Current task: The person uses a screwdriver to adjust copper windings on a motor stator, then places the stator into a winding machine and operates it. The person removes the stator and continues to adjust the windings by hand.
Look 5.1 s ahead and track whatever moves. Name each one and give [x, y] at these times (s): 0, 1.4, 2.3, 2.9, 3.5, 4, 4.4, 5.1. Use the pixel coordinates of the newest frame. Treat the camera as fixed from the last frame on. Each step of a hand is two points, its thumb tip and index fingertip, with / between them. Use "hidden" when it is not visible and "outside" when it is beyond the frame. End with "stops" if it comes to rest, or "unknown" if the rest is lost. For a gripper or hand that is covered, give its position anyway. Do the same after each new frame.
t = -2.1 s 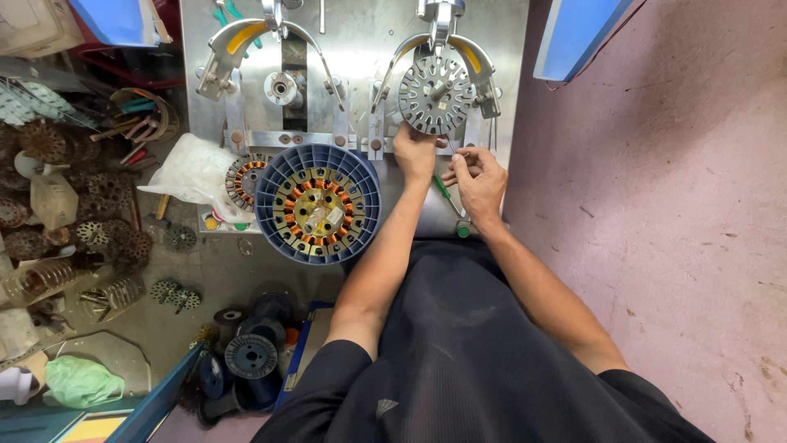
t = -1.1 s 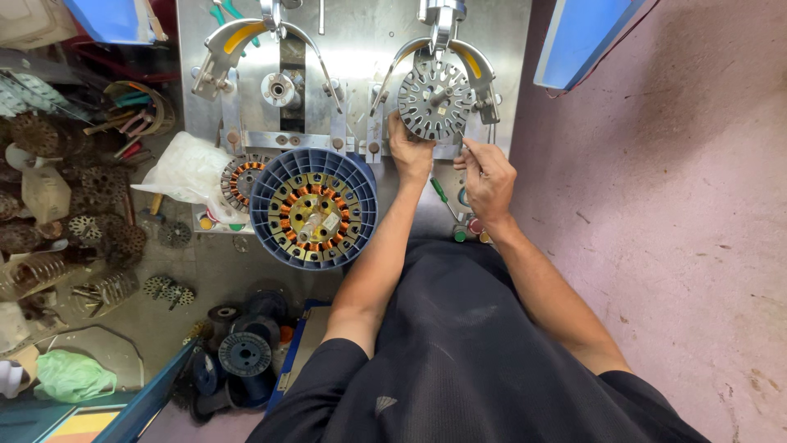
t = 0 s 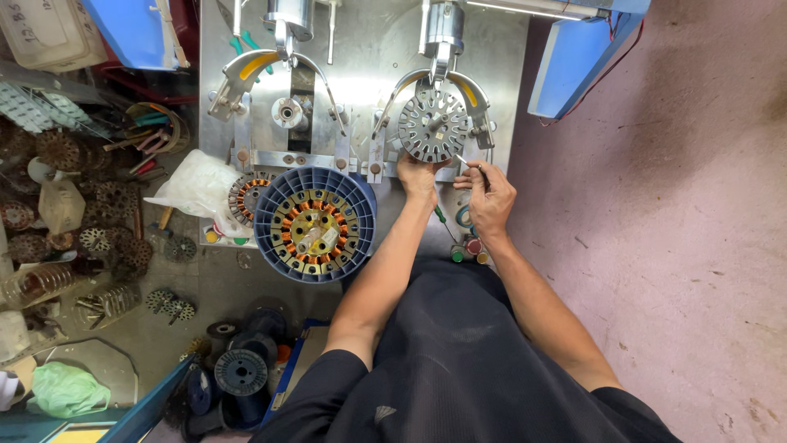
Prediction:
metal hex key: [462, 161] [474, 156] [492, 158] [492, 158] [493, 171] hidden hidden [441, 205]
left hand: [436, 147]/[431, 140] [450, 145]/[449, 134] [480, 141]/[438, 86] [486, 141]/[445, 86] [484, 142]/[445, 88] [483, 140]/[447, 84] [485, 144]/[447, 95] [429, 178]/[422, 166]
right hand: [473, 167]/[467, 163] [475, 165]/[492, 152] [487, 162]/[499, 152] [490, 159]/[496, 160] [489, 175]/[489, 173] [433, 215]/[438, 209] [423, 227]/[422, 214] [449, 210]/[447, 205]

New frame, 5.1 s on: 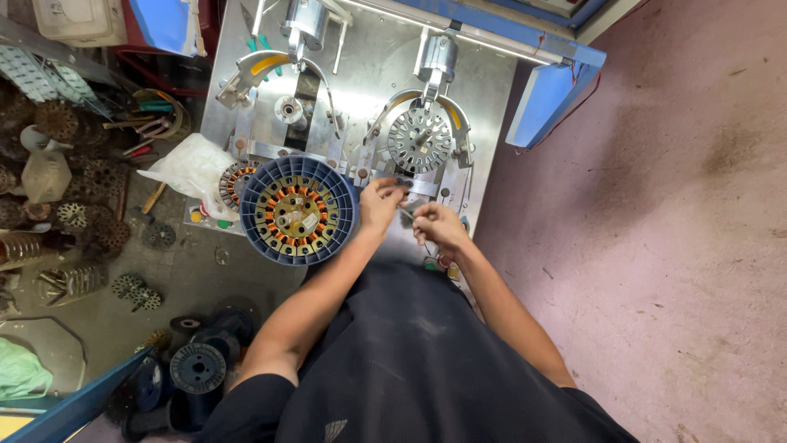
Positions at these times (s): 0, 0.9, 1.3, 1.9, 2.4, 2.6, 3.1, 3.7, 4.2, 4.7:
metal hex key: [407, 214] [415, 193] [413, 192] [417, 191] [415, 201] [408, 208] [392, 225] stops
left hand: [400, 189]/[395, 179] [411, 158]/[409, 157] [411, 158]/[409, 156] [411, 162]/[410, 158] [415, 169]/[394, 151] [435, 168]/[389, 125] [448, 158]/[411, 108] [437, 178]/[414, 152] [386, 358]/[353, 330] [155, 396]/[138, 355]
right hand: [415, 221]/[415, 217] [421, 194]/[417, 203] [417, 191]/[414, 200] [422, 190]/[419, 200] [418, 203]/[424, 206] [405, 218]/[410, 220] [406, 161]/[415, 155] [417, 249]/[420, 242] [340, 315]/[357, 271] [113, 367]/[170, 307]

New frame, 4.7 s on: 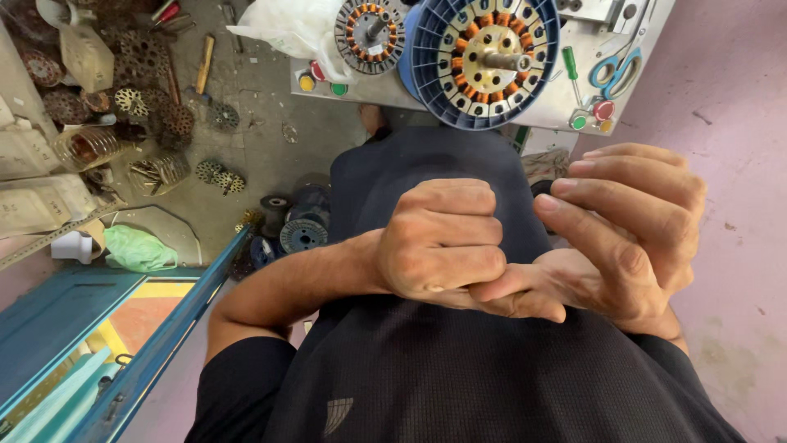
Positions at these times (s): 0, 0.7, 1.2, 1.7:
left hand: [557, 321]/[472, 271] [508, 328]/[443, 280] [638, 326]/[558, 275] [779, 293]/[783, 212]
right hand: [475, 292]/[545, 206] [440, 289]/[493, 232] [555, 285]/[597, 239] [741, 227]/outside

